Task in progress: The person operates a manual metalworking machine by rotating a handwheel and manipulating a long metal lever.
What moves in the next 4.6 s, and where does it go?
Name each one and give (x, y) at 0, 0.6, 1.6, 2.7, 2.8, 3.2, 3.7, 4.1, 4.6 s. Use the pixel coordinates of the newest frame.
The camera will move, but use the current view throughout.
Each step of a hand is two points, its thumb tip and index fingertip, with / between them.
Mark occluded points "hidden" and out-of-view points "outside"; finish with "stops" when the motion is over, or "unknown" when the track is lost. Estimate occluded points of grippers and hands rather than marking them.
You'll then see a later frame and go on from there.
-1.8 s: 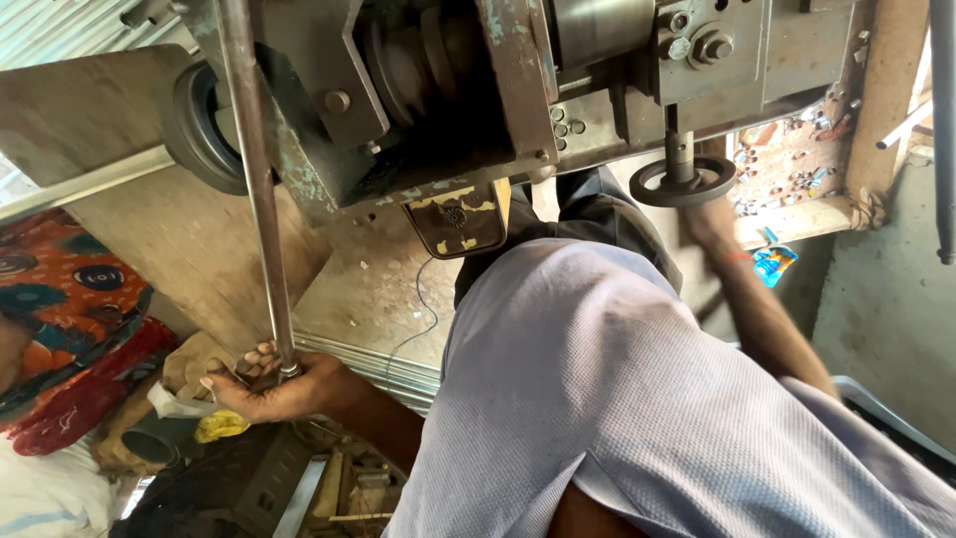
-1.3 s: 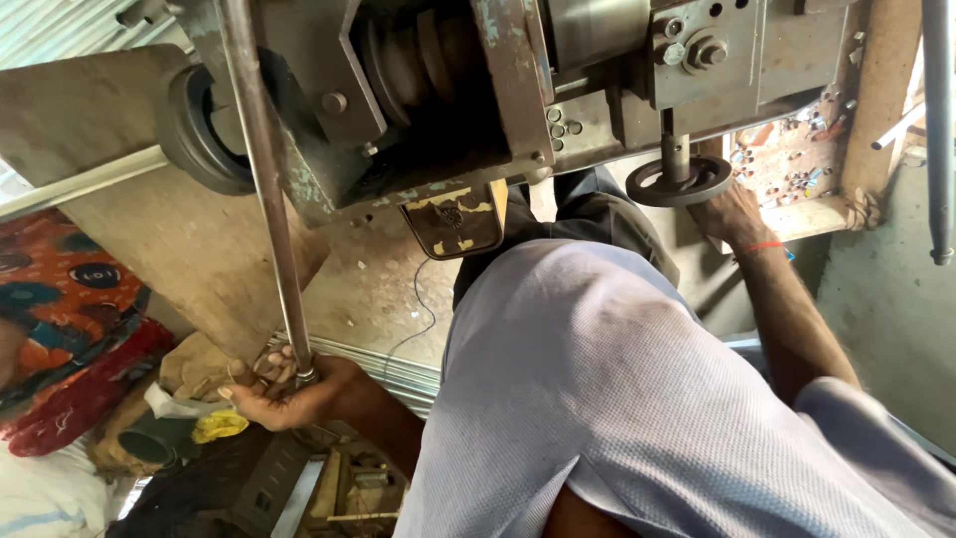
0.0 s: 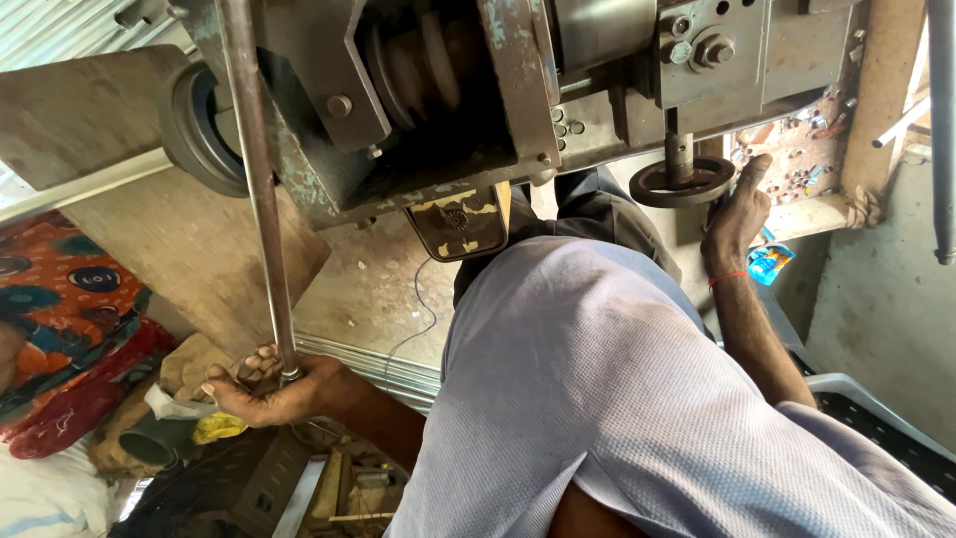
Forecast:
left hand: (256, 347)/(214, 383) (239, 397)/(222, 377) (248, 357)/(202, 382) (260, 352)/(221, 387) (253, 350)/(207, 383) (234, 395)/(205, 378) (269, 352)/(223, 397) (221, 405)/(208, 372) (237, 385)/(204, 382)
right hand: (773, 164)/(708, 181) (628, 206)/(639, 220) (679, 206)/(680, 189) (767, 158)/(708, 183) (768, 160)/(709, 189) (651, 185)/(652, 194) (668, 186)/(671, 168) (692, 189)/(682, 179) (761, 176)/(707, 189)

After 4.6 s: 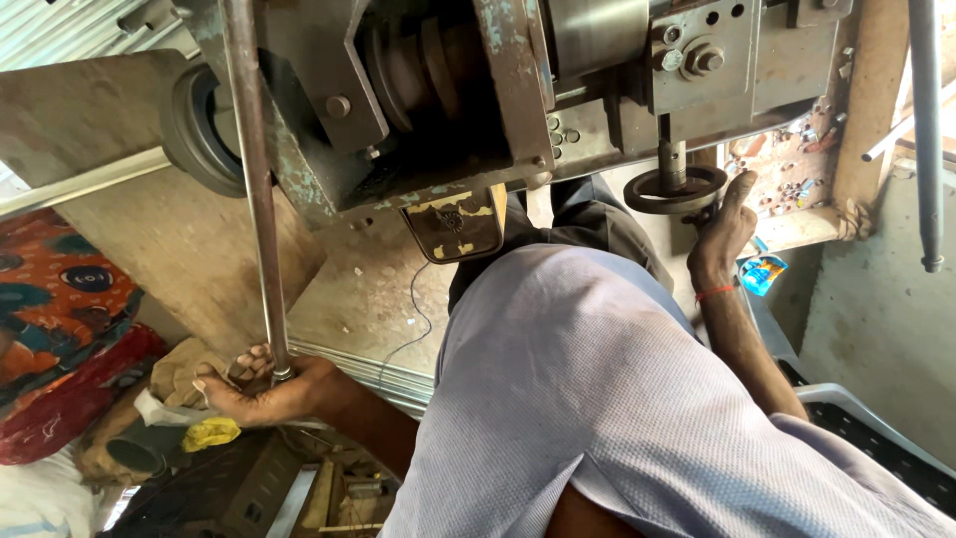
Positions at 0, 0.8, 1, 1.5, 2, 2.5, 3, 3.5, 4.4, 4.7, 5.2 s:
left hand: (230, 383)/(196, 380) (218, 402)/(198, 370) (256, 357)/(214, 377) (274, 349)/(219, 406) (245, 363)/(202, 377) (238, 369)/(200, 375) (216, 400)/(206, 365) (214, 406)/(199, 374) (251, 351)/(203, 384) (245, 359)/(197, 378) (264, 350)/(218, 386)
right hand: (754, 180)/(701, 193) (742, 174)/(693, 199) (632, 199)/(635, 211) (651, 197)/(657, 185) (683, 205)/(670, 193) (743, 180)/(696, 186) (765, 166)/(709, 191) (627, 203)/(635, 208) (656, 214)/(642, 213) (639, 215)/(639, 205) (755, 170)/(697, 178)

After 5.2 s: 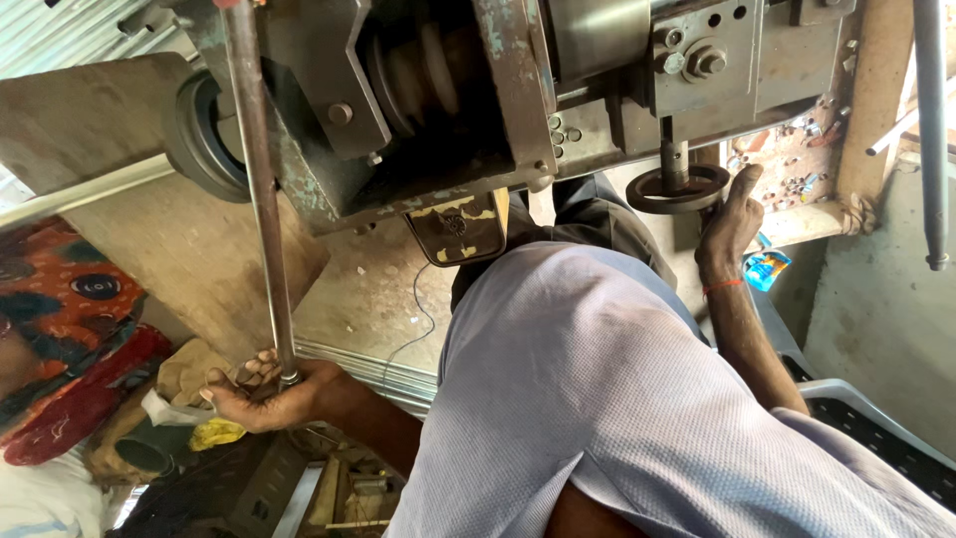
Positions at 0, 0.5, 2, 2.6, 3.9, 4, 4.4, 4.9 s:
left hand: (270, 353)/(225, 389) (232, 402)/(209, 385) (226, 401)/(210, 374) (249, 365)/(209, 382) (251, 356)/(200, 395) (264, 342)/(216, 382) (252, 357)/(205, 383) (257, 362)/(216, 380)
right hand: (760, 168)/(701, 176) (746, 174)/(709, 212) (653, 200)/(649, 213) (757, 164)/(698, 192) (638, 208)/(644, 208) (656, 211)/(656, 196) (654, 199)/(645, 216) (766, 163)/(708, 192)

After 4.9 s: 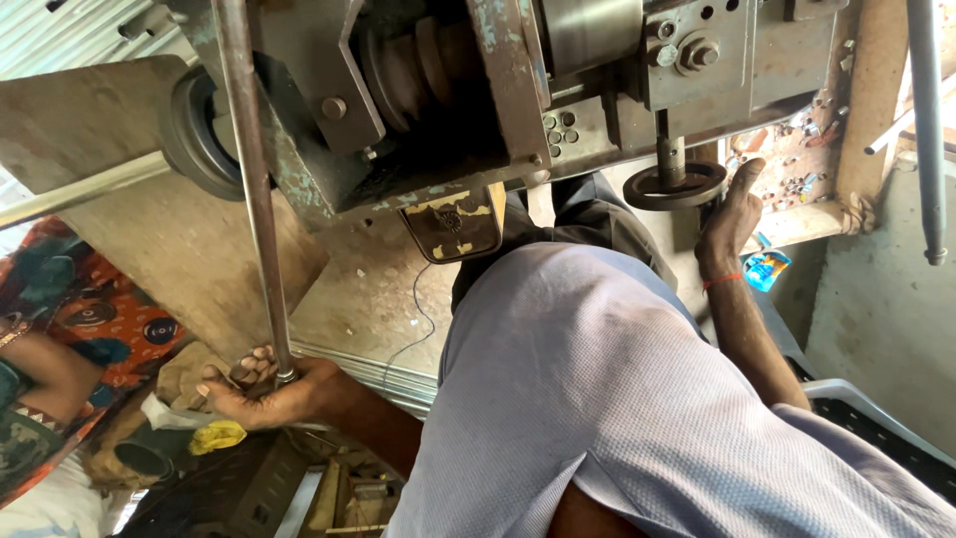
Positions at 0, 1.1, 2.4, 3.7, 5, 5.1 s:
left hand: (254, 363)/(213, 381) (275, 357)/(234, 384) (249, 359)/(207, 380) (268, 348)/(223, 378) (255, 361)/(211, 381) (270, 352)/(225, 380)
right hand: (763, 164)/(706, 193) (664, 194)/(656, 223) (646, 201)/(648, 200) (623, 201)/(632, 217) (654, 198)/(648, 217) (711, 185)/(681, 199)

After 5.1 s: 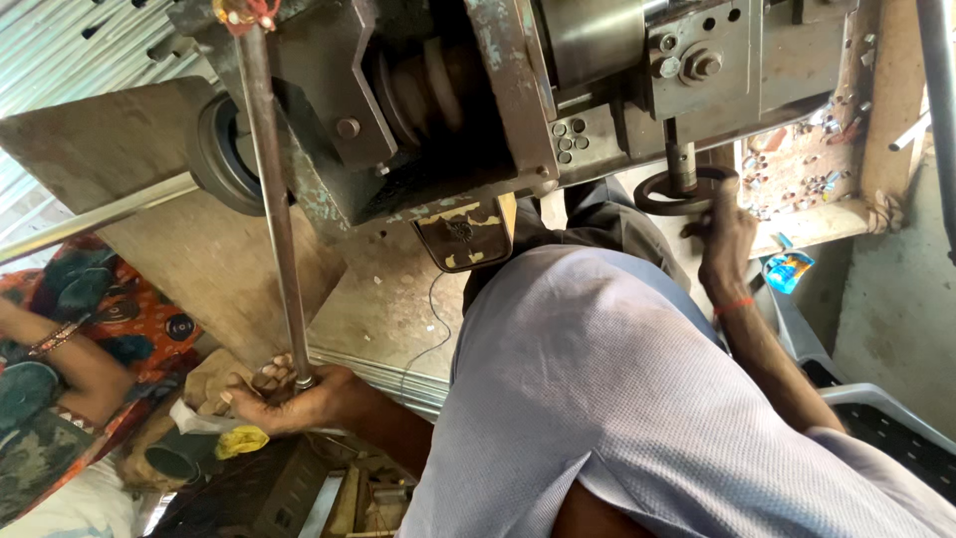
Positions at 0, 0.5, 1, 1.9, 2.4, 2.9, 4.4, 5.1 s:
left hand: (286, 358)/(243, 385) (282, 354)/(236, 387) (279, 354)/(234, 381) (274, 356)/(228, 391) (277, 357)/(231, 389) (239, 408)/(235, 374) (275, 354)/(223, 387) (244, 407)/(235, 377)
right hand: (723, 188)/(693, 203) (770, 167)/(715, 198) (645, 208)/(655, 234) (644, 219)/(650, 217) (677, 195)/(669, 217) (769, 170)/(712, 186) (657, 215)/(650, 208) (774, 171)/(716, 180)

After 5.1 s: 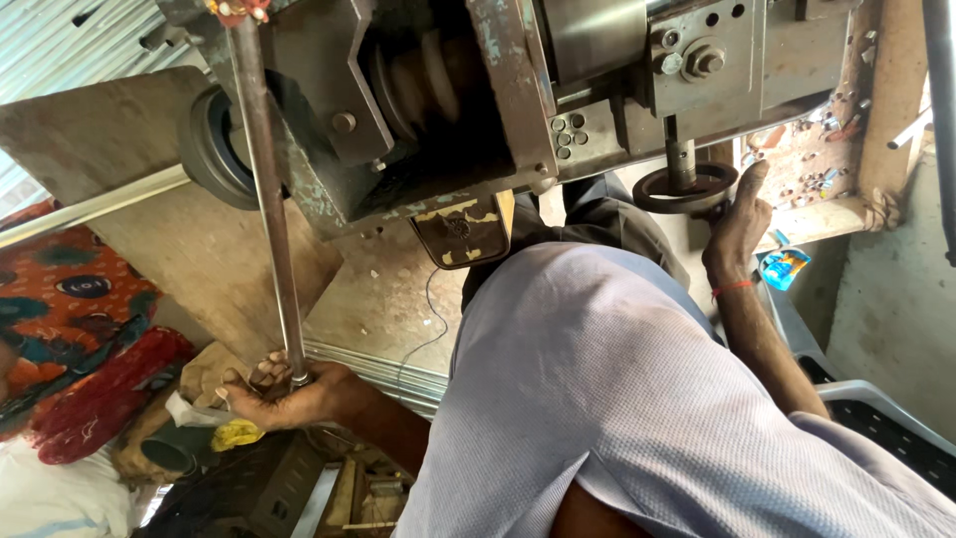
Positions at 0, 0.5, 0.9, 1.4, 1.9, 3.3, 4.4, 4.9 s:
left hand: (238, 405)/(229, 374) (235, 408)/(225, 374) (245, 408)/(229, 377) (235, 407)/(229, 374) (223, 402)/(233, 378) (279, 361)/(238, 380) (254, 392)/(225, 384) (253, 383)/(218, 384)
right hand: (772, 168)/(713, 176) (769, 166)/(716, 202) (771, 165)/(720, 203) (633, 200)/(639, 206) (655, 203)/(659, 194) (765, 169)/(716, 212) (779, 152)/(707, 172) (643, 197)/(644, 202)

